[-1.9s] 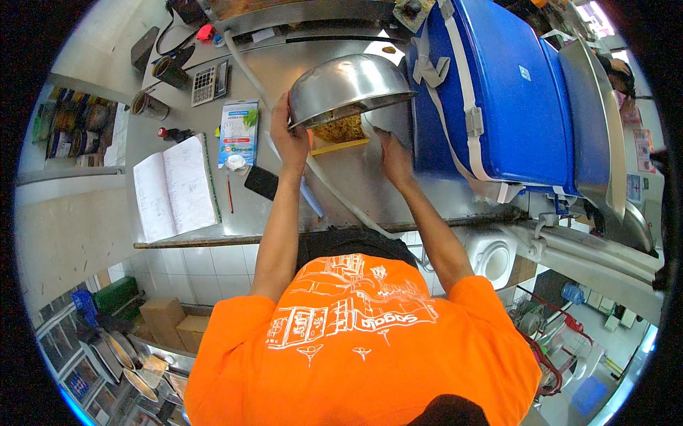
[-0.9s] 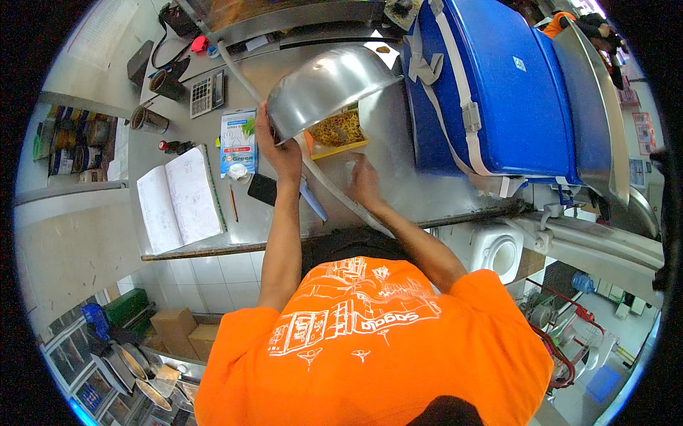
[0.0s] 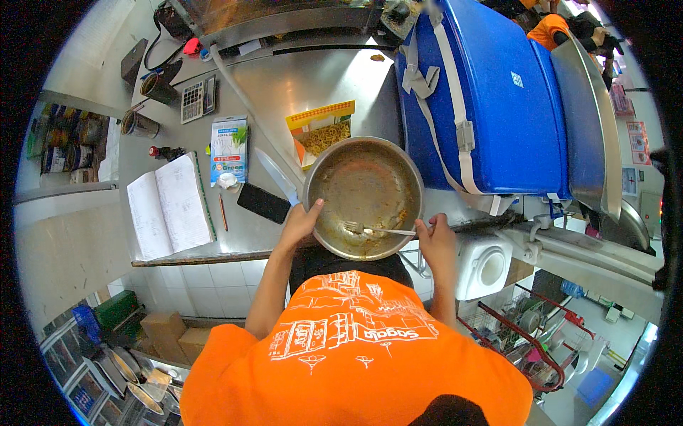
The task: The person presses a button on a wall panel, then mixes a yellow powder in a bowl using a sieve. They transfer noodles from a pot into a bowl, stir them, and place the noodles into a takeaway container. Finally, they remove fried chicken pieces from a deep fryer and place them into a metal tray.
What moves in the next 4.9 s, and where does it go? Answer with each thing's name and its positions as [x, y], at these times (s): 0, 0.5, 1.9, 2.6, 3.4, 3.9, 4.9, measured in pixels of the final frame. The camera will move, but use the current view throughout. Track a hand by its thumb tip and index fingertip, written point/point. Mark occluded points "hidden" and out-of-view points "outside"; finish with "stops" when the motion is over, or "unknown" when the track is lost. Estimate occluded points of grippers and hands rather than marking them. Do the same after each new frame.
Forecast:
round steel mixing bowl: [363, 198] [372, 203] [353, 179] [357, 154] stops
metal fork: [379, 230] [365, 193] stops
yellow takeaway box of noodles: [321, 133] [325, 133] [299, 78] outside [614, 110] hidden hidden
left hand: [322, 198]/[320, 203] [303, 143]/[290, 144] [269, 92]/[279, 88] outside [512, 229]/[520, 192] [360, 344]/[355, 339] outside
right hand: [418, 222]/[426, 225] [408, 224]/[413, 227] [387, 201]/[385, 206] [400, 227]/[398, 233] [388, 295]/[387, 299] [341, 360]/[339, 360] outside

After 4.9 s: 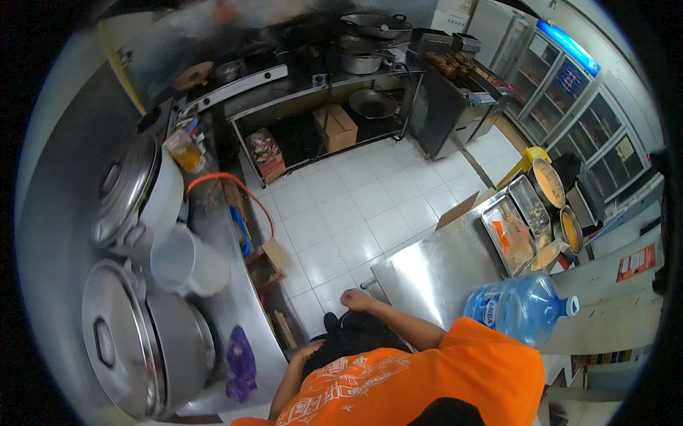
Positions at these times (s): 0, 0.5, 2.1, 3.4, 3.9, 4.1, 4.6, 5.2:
left hand: [327, 343]/[330, 339] [302, 219]/[302, 224] unknown
right hand: [341, 300]/[343, 300] [352, 205]/[354, 209] [395, 390]/[388, 389] unknown

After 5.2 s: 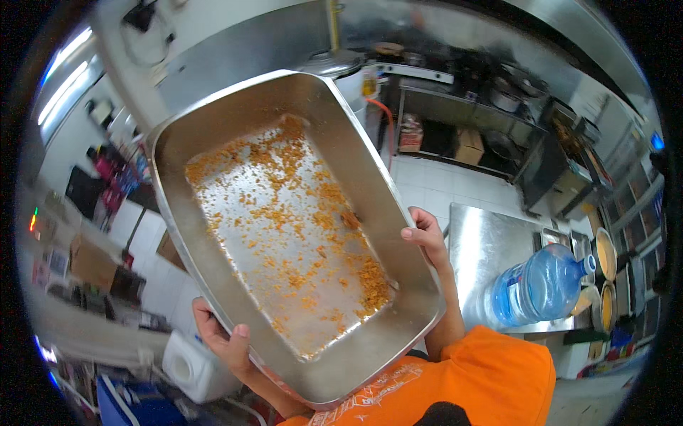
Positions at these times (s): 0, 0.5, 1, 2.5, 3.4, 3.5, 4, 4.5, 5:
deep rectangular metal tray: [293, 236] [426, 127] [477, 119] [558, 126] [583, 134] [583, 134] [583, 143] stops
blue-grey cloth pad: hidden [576, 163] [576, 163] [576, 163] [585, 152] [586, 153] hidden hidden hidden
left hand: [243, 325]/[218, 309] [400, 106]/[389, 103] [461, 95]/[460, 93] [547, 118]/[546, 116] [575, 143]/[574, 140] [576, 143]/[574, 141] [581, 148]/[579, 145] stops
right hand: [401, 233]/[412, 233] [485, 143]/[490, 149] [506, 141]/[508, 145] [567, 137]/[570, 142] [584, 159]/[582, 155] [583, 158]/[581, 156] [590, 153]/[589, 152] [588, 140]/[586, 141] [589, 132]/[588, 131]

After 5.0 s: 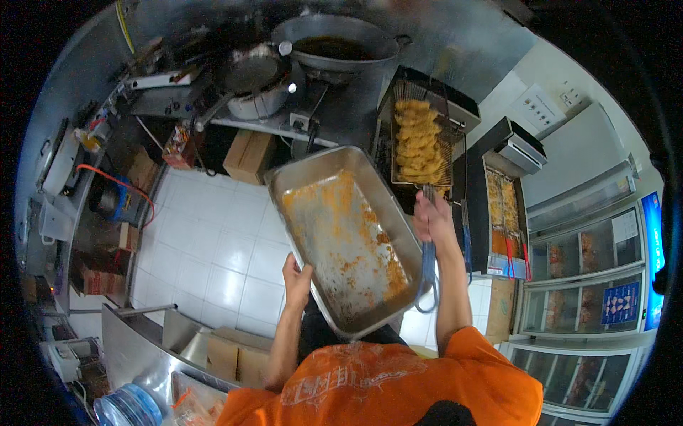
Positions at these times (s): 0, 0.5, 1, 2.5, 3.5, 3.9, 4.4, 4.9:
deep rectangular metal tray: [347, 241] [335, 238] [349, 236] [411, 278] [481, 290] [478, 289] [470, 288] [468, 287]
wire fryer basket with blue handle: [420, 144] [391, 181] [426, 133] [413, 158] stops
wire fryer basket with blue handle: [442, 164] [442, 164] [442, 164] [442, 164] [442, 164] [456, 174] [481, 208] [496, 201]
left hand: [310, 265]/[309, 254] [308, 251]/[306, 239] [314, 261]/[312, 245] [380, 321]/[373, 312] [477, 320]/[473, 315] [472, 321]/[467, 318] [461, 311]/[458, 308] [462, 314]/[459, 311]
right hand: [423, 202]/[419, 199] [409, 280]/[408, 263] [449, 171]/[441, 166] [459, 273]/[460, 271] [502, 242]/[494, 239] [505, 218]/[509, 224] [514, 298]/[512, 289] [518, 281]/[516, 278]

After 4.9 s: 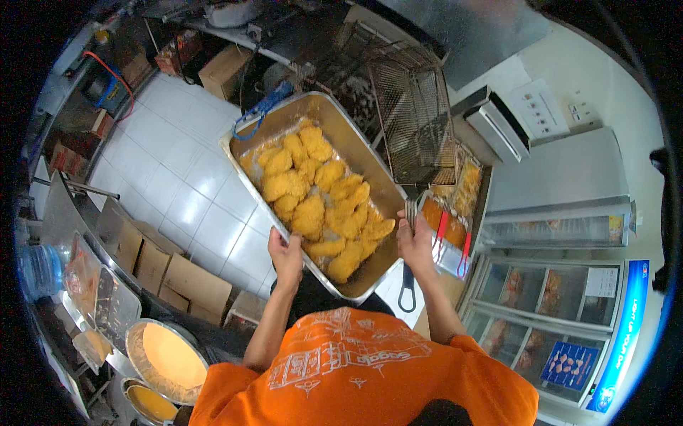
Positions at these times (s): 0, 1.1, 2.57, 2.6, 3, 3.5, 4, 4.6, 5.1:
deep rectangular metal tray: [318, 195] [331, 199] [116, 188] [109, 183] [73, 158] [47, 147] [33, 171] hidden hidden
wire fryer basket with blue handle: [414, 119] [409, 98] hidden hidden hidden hidden hidden hidden hidden
left hand: [297, 232]/[295, 225] [324, 241]/[319, 227] [80, 220]/[81, 224] [75, 215]/[76, 220] [44, 182]/[48, 186] unknown
right hand: [403, 218]/[403, 213] [396, 138]/[394, 134] [140, 148]/[145, 147] [133, 142]/[137, 142] [81, 119]/[86, 115] [50, 115]/[52, 113] unknown

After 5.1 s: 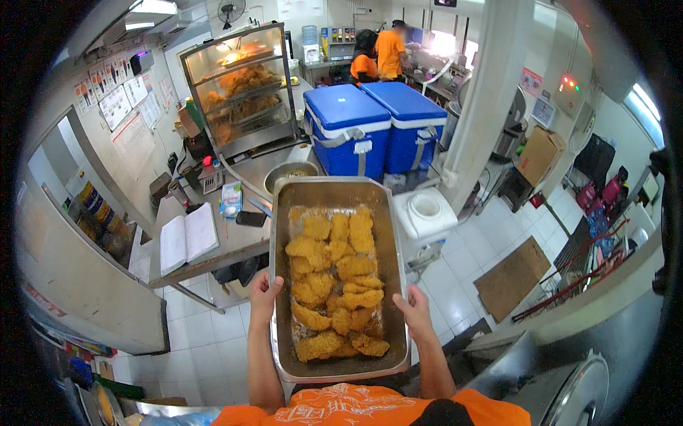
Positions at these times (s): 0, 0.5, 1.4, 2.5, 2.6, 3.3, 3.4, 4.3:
deep rectangular metal tray: [337, 280] [332, 173] [350, 98] [350, 92] stops
blue and white plastic packet: [231, 199] [231, 199] [231, 199] [231, 199] [231, 199] [225, 191] [224, 190] [211, 178]
left hand: [281, 277]/[269, 288] [257, 133]/[263, 140] [291, 92]/[295, 94] [218, 223]/[220, 224] [215, 214]/[216, 214] [216, 189]/[217, 187] [216, 188]/[219, 186] [213, 174]/[211, 171]
right hand: [394, 295]/[401, 299] [372, 140]/[375, 146] [382, 87]/[381, 86] [279, 226]/[278, 228] [275, 222]/[274, 224] [233, 193]/[234, 191] [225, 193]/[226, 185] [224, 188]/[228, 179]

